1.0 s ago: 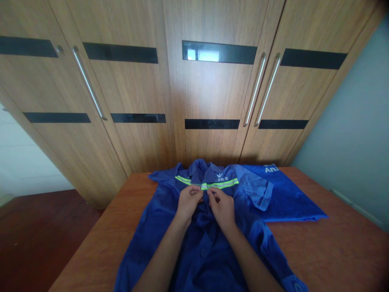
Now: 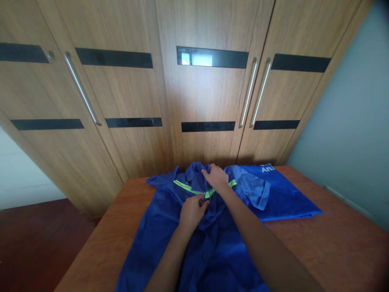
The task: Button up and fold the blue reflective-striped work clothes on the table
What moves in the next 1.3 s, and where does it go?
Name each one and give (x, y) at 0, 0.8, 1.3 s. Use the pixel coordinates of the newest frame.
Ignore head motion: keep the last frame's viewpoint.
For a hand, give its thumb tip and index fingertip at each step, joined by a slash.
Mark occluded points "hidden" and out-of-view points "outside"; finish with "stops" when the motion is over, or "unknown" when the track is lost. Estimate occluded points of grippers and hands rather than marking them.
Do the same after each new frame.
blue work shirt with reflective stripe: (204, 231) (205, 229) (209, 221)
left hand: (208, 202)/(206, 207) (194, 182)/(194, 191) (213, 166)/(207, 165)
right hand: (205, 171)/(211, 169) (242, 203)/(238, 188) (233, 193)/(235, 190)

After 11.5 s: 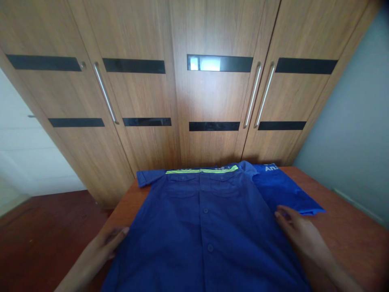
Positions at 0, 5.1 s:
blue work shirt with reflective stripe: (204, 225) (197, 220)
left hand: (132, 223)/(131, 224) (130, 220)/(130, 213)
right hand: (277, 213)/(275, 209) (259, 206)/(258, 207)

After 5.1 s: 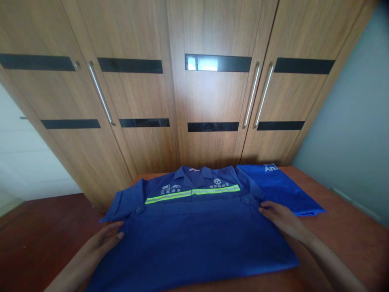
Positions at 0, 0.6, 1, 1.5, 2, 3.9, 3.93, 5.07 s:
left hand: (128, 225)/(128, 218) (140, 213)/(140, 205) (123, 247)/(122, 231) (102, 261)/(107, 250) (159, 250)/(163, 230) (132, 179)/(133, 180) (137, 179)/(137, 179) (156, 220)/(157, 204)
right hand: (260, 208)/(259, 208) (254, 203)/(253, 196) (272, 230)/(271, 222) (278, 233)/(274, 229) (234, 237)/(230, 220) (231, 225)/(229, 210) (231, 225)/(229, 210) (248, 205)/(243, 204)

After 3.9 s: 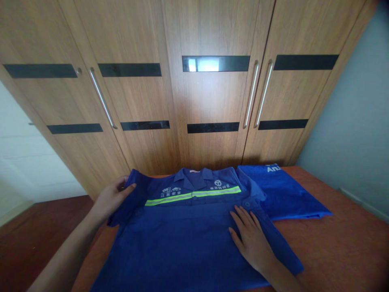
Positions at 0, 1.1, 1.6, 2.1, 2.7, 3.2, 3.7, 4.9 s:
blue work shirt with reflective stripe: (196, 227) (195, 227) (193, 227) (193, 228) (193, 228) (193, 228) (189, 231) (186, 229)
left hand: (137, 183)/(138, 182) (156, 223)/(157, 206) (153, 226)/(155, 209) (154, 226)/(154, 209) (153, 226)/(154, 209) (153, 226)/(154, 209) (148, 224)/(149, 210) (180, 190)/(178, 182)
right hand: (232, 228)/(230, 213) (249, 207)/(245, 206) (247, 177)/(248, 180) (262, 184)/(261, 184) (246, 189)/(240, 183) (231, 222)/(226, 204) (223, 209)/(219, 198) (196, 190)/(196, 181)

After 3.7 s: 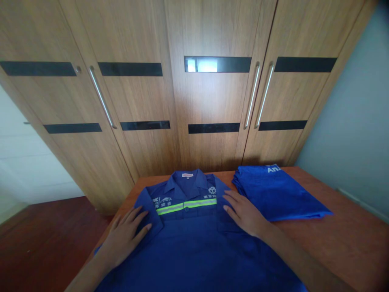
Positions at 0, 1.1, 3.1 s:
blue work shirt with reflective stripe: (191, 233) (188, 230) (186, 257)
left hand: (150, 226)/(150, 211) (181, 191)/(179, 183) (105, 277)/(112, 270)
right hand: (225, 210)/(220, 199) (197, 191)/(197, 181) (257, 237)/(247, 241)

